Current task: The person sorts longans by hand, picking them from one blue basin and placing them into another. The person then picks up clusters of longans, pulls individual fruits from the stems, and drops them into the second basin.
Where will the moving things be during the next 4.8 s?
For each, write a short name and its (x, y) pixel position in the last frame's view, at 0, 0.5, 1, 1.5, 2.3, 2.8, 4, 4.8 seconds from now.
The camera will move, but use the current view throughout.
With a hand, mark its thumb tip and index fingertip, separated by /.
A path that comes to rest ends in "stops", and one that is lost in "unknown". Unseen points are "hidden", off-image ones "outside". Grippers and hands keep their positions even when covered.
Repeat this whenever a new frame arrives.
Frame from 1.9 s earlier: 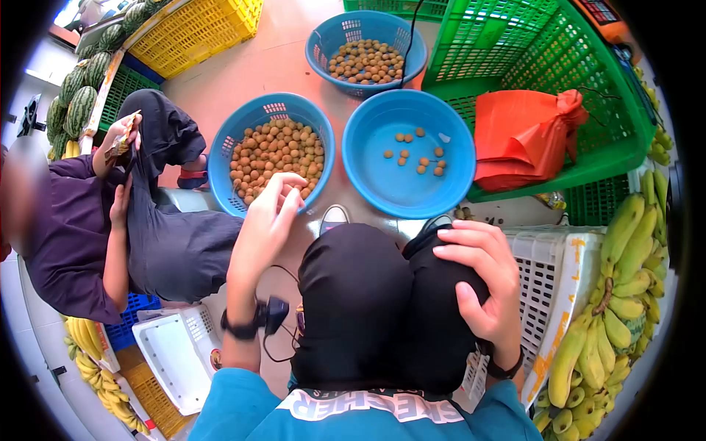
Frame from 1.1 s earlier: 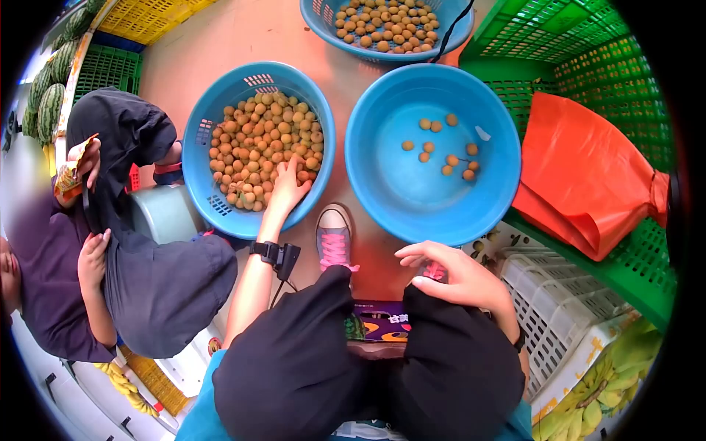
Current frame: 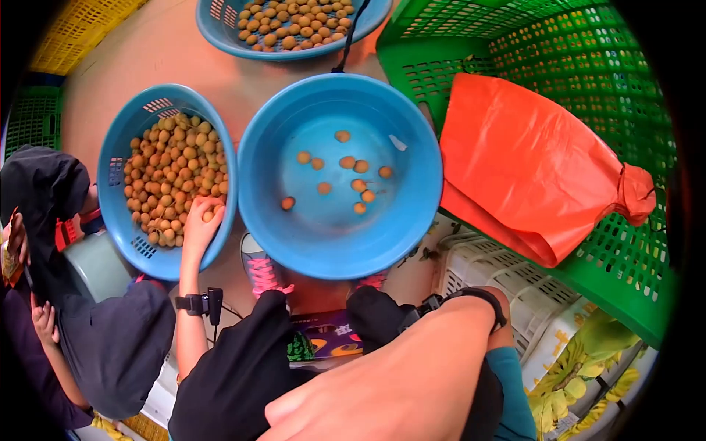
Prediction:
handful of longans: (208, 213) (203, 212) (175, 205) (244, 205) (237, 199) (267, 212) (245, 209) hidden
single longan: hidden hidden hidden (266, 196) (244, 184) (327, 200) (324, 196) hidden
left hand: (222, 207)/(218, 203) (214, 201)/(219, 201) (151, 189)/(168, 185) (222, 194)/(270, 170) (224, 175)/(228, 193) (272, 184)/(296, 183) (249, 178)/(267, 179) (294, 216)/(304, 199)
right hand: outside outside (274, 215)/(265, 234) (289, 156)/(254, 176) (324, 190)/(323, 179) (322, 175)/(306, 187) (321, 192)/(321, 180) (330, 187)/(324, 186)

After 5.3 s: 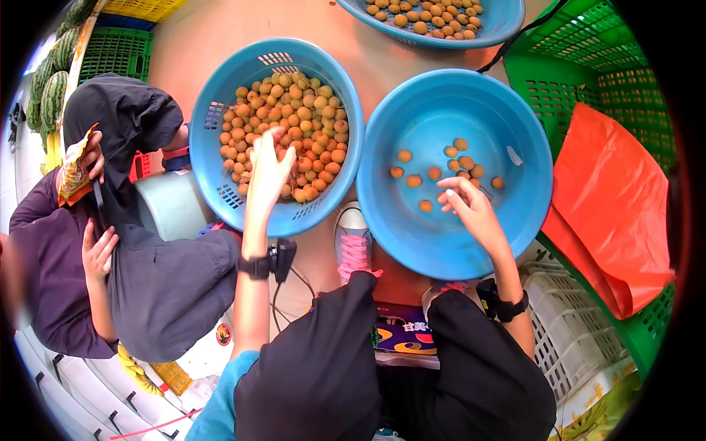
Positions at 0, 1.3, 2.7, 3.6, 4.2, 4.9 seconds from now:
handful of longans: hidden (295, 101) (440, 204) (416, 189) (418, 189) hidden
left hand: (292, 147)/(282, 127) (310, 124)/(312, 96) (442, 199)/(448, 190) (417, 178)/(423, 165) (399, 169)/(406, 160) (314, 164)/(315, 132)
right hand: (449, 190)/(441, 184) (416, 220)/(414, 217) (451, 179)/(429, 185) (447, 200)/(445, 195) (449, 202)/(447, 196) (441, 207)/(439, 201)

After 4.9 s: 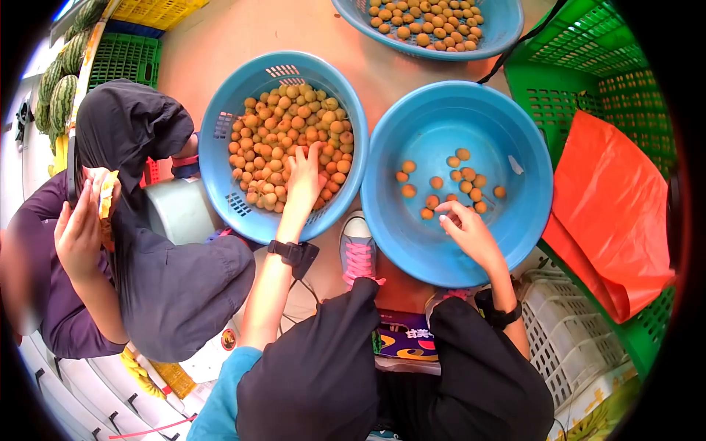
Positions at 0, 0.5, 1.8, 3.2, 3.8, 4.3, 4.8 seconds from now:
handful of longans: hidden (319, 171) (416, 219) hidden hidden hidden hidden
left hand: (320, 174)/(321, 143) (323, 176)/(325, 145) (437, 199)/(450, 201) (332, 168)/(320, 139) (348, 164)/(340, 148) (344, 168)/(336, 156) (346, 167)/(345, 165)
right hand: (443, 217)/(441, 210) (447, 212)/(440, 210) (456, 184)/(432, 185) (478, 236)/(487, 211) (513, 328)/(513, 314) (509, 349)/(509, 337) (508, 355)/(507, 344)

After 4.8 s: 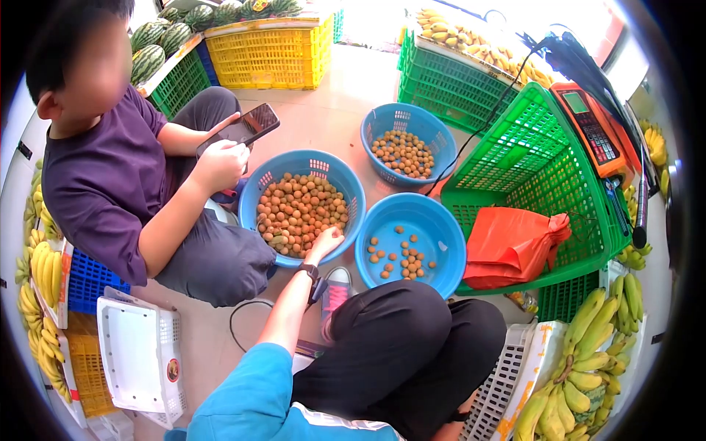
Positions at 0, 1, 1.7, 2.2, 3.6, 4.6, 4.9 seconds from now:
pair of longans: hidden hidden hidden hidden (357, 191) (450, 196) (442, 272)
left hand: (342, 233)/(338, 234) (449, 207)/(439, 215) (321, 228)/(321, 227) (328, 245)/(323, 232) (349, 162)/(365, 155) (409, 178)/(429, 181) (317, 231)/(323, 220)
right hand: (459, 368)/(456, 363) (494, 254)/(472, 253) (424, 262)/(418, 257) (410, 274)/(414, 273) (452, 226)/(442, 226) (446, 186)/(437, 187) (428, 265)/(434, 269)

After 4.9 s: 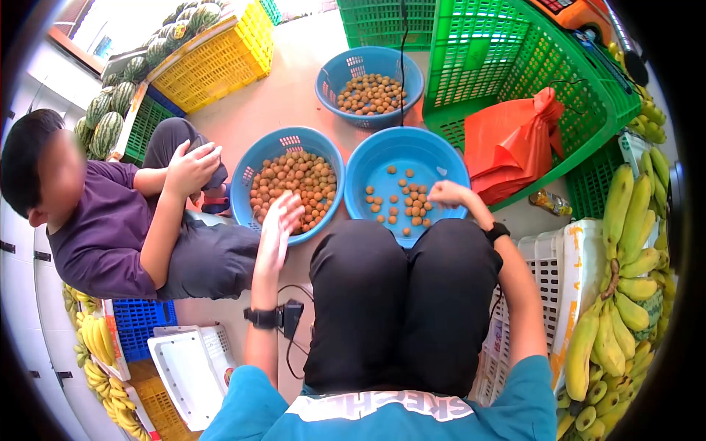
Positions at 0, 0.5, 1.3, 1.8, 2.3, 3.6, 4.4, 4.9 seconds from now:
pair of longans: (443, 198) (429, 215) hidden hidden hidden hidden hidden hidden
left hand: (282, 203)/(290, 190) (305, 238)/(313, 232) (322, 212)/(311, 209) (322, 212)/(312, 207) (322, 211)/(312, 206) (329, 208)/(323, 203) stops
right hand: (425, 196)/(434, 199) (424, 225)/(424, 217) (422, 224)/(423, 220) (422, 223)/(424, 220) (422, 223)/(424, 220) (210, 138)/(198, 128) (187, 156)/(177, 153) (187, 154)/(176, 149)

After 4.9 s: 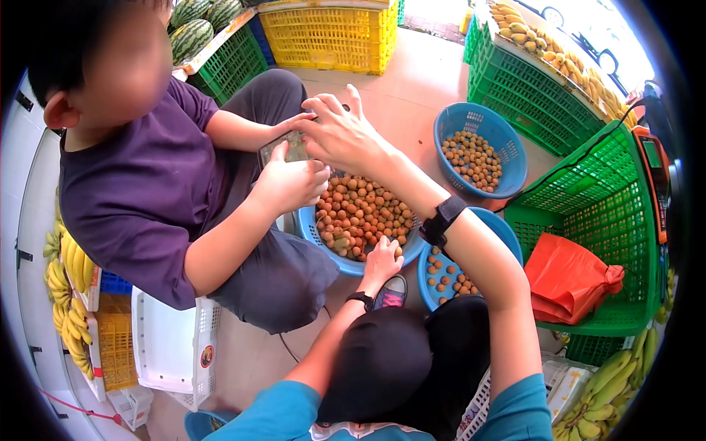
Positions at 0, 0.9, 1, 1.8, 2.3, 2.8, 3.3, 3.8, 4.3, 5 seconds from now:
handful of longans: (397, 251) (396, 252) (396, 251) (397, 252) (397, 250) (396, 251) (402, 253) (415, 232) (457, 236) (458, 257)
left hand: (401, 255)/(396, 245) (399, 254)/(394, 244) (399, 254)/(394, 244) (400, 254)/(394, 245) (399, 253)/(394, 245) (398, 254)/(396, 243) (408, 258)/(406, 248) (411, 213)/(415, 213) (452, 209)/(473, 208) (471, 241)/(473, 247)
right hand: (313, 138)/(298, 122) (297, 135)/(288, 129) (295, 134)/(289, 127) (310, 118)/(291, 109) (546, 161)/(492, 149) (487, 347)/(488, 334) (485, 345)/(486, 333) (483, 323)/(480, 314) (520, 286)/(510, 281) (497, 274)/(480, 279)

